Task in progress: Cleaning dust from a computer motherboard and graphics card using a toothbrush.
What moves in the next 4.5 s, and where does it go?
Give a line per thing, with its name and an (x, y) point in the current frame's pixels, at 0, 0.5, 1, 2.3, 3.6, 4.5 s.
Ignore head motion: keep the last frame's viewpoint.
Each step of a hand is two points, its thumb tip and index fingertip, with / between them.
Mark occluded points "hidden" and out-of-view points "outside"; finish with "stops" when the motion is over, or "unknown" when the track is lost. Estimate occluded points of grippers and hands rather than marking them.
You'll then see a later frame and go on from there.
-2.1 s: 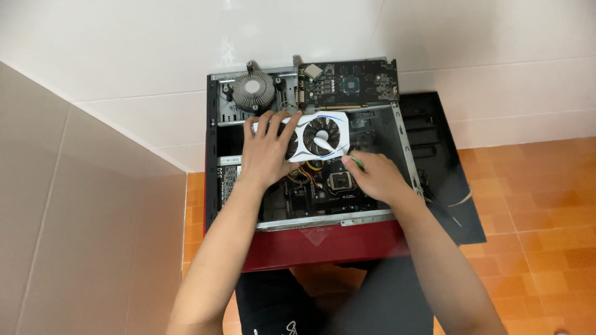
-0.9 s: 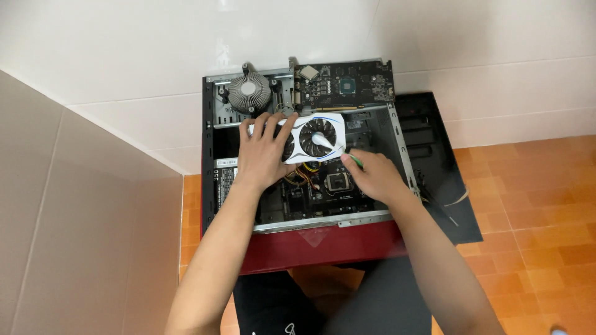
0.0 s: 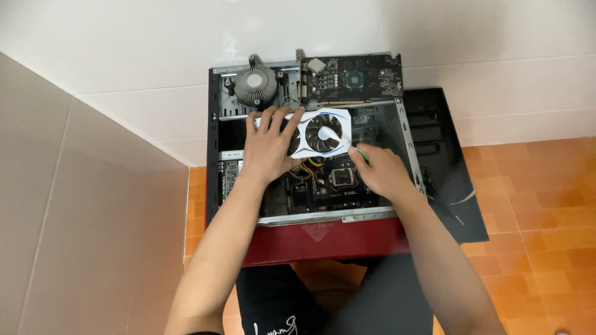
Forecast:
white dual-fan graphics card cooler: (303, 133) (304, 136) (311, 147) (329, 134) (312, 147) (312, 146)
green and white toothbrush: (348, 145) (348, 144) (345, 142) (378, 112) (339, 134) (342, 135)
left hand: (298, 161)/(300, 109) (296, 166)/(303, 112) (296, 170)/(317, 127) (317, 137)/(304, 92) (294, 118)/(299, 116) (296, 118)/(301, 115)
right hand: (354, 153)/(363, 173) (355, 150)/(363, 172) (349, 150)/(358, 166) (347, 138)/(368, 141) (347, 138)/(358, 161) (348, 138)/(361, 162)

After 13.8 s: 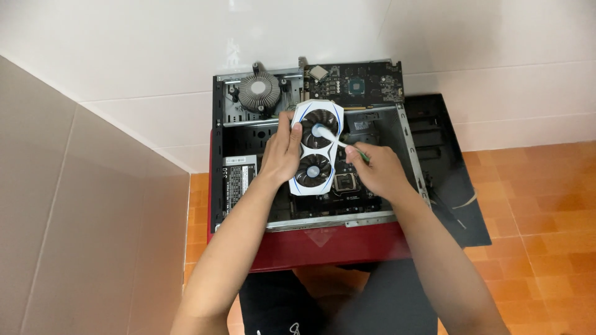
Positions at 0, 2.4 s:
white dual-fan graphics card cooler: (315, 149) (329, 166)
right hand: (350, 150)/(352, 168) (341, 155)/(342, 141)

